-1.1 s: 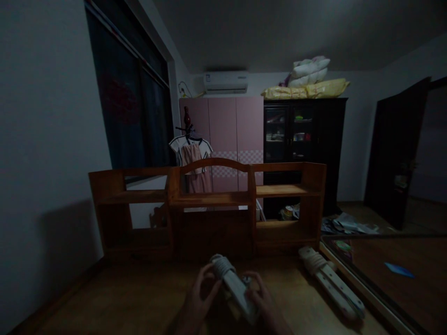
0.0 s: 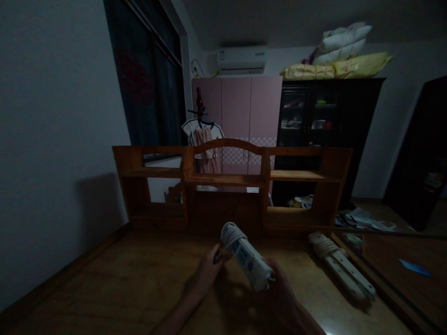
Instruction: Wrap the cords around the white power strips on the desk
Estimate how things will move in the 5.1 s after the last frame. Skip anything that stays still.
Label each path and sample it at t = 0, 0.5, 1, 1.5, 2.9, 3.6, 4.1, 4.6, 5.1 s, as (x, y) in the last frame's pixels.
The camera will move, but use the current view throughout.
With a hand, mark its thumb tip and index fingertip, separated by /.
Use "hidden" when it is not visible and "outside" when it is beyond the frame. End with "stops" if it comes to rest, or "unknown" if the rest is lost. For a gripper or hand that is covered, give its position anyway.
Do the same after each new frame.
white power strip with blue sockets: (246, 256) (237, 267) (238, 259) (237, 257) (232, 254) (236, 252) stops
left hand: (229, 254)/(226, 253) (223, 248)/(225, 255) (219, 246)/(223, 256) (216, 246)/(220, 257) (209, 242)/(214, 255) (218, 246)/(216, 259) (218, 245)/(217, 263) unknown
right hand: (264, 256)/(256, 265) (249, 273)/(242, 267) (250, 275)/(252, 254) (250, 275)/(252, 256) (247, 281)/(250, 250) (253, 276)/(251, 251) (255, 276)/(251, 251) (257, 277)/(251, 250) (259, 273)/(252, 247)

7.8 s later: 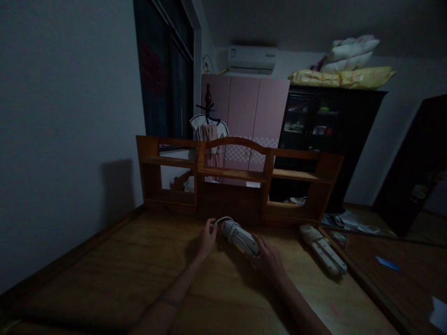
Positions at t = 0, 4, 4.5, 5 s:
white power strip with blue sockets: (240, 238) (126, 251) stops
cream-white power strip: (323, 250) (218, 235) (193, 243) (184, 246)
right hand: (253, 254)/(253, 237) (223, 225)/(217, 229) (202, 238)/(190, 242) (191, 241)/(181, 241)

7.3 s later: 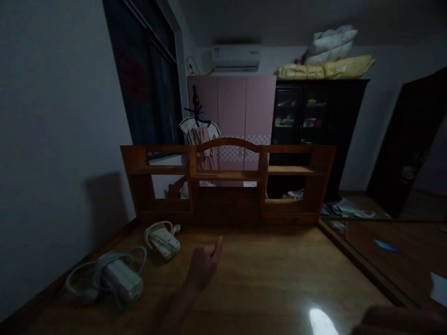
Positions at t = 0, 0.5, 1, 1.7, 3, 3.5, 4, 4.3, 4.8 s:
white power strip with blue sockets: (119, 277) (119, 277) (119, 277) (119, 277) (119, 277) (119, 268) (119, 257) (162, 190) (287, 158)
left hand: (220, 241)/(213, 264) (222, 235)/(216, 250) (228, 243)/(218, 258) (225, 242)/(215, 256) unknown

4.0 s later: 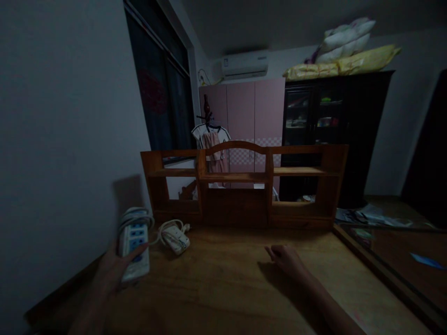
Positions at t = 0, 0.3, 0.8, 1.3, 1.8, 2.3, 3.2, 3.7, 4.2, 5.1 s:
white power strip with blue sockets: (135, 246) (168, 186) (286, 157) (276, 226) (237, 224) (228, 235) (242, 252) (243, 264) (229, 240) (228, 241)
left hand: (151, 236)/(140, 232) (183, 193)/(171, 175) (294, 181)/(277, 137) (267, 242)/(272, 209) (232, 238)/(232, 216) (231, 228)/(237, 230) (246, 250)/(252, 255) (248, 257)/(256, 260) (230, 231)/(235, 232) (230, 231)/(235, 232)
right hand: (268, 248)/(274, 261) (270, 247)/(275, 260) (256, 257)/(256, 235) (297, 227)/(295, 236) (310, 224)/(306, 231) (301, 228)/(302, 232) (267, 239)/(264, 245) (286, 228)/(283, 226) (279, 238)/(275, 238) (278, 247)/(271, 237)

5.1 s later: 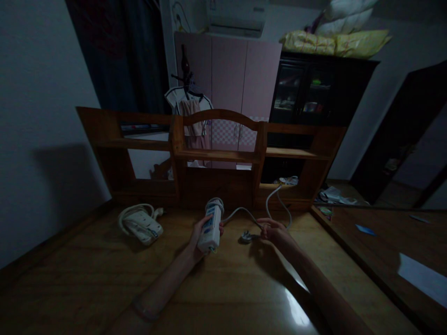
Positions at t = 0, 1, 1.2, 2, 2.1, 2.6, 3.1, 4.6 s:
white power strip with blue sockets: (211, 228) (210, 227) (210, 227) (210, 227) (210, 227) (212, 229) (231, 257) (217, 230)
left hand: (213, 217)/(219, 218) (212, 216)/(220, 218) (212, 217)/(219, 218) (211, 217)/(219, 217) (211, 217)/(219, 217) (215, 217)/(223, 220) (230, 249)/(244, 263) (219, 219)/(226, 222)
right hand: (267, 233)/(259, 222) (266, 230)/(269, 230) (267, 231)/(269, 230) (267, 229)/(266, 228) (266, 230)/(266, 229) (262, 226)/(257, 217) (266, 231)/(256, 224) (265, 227)/(262, 226)

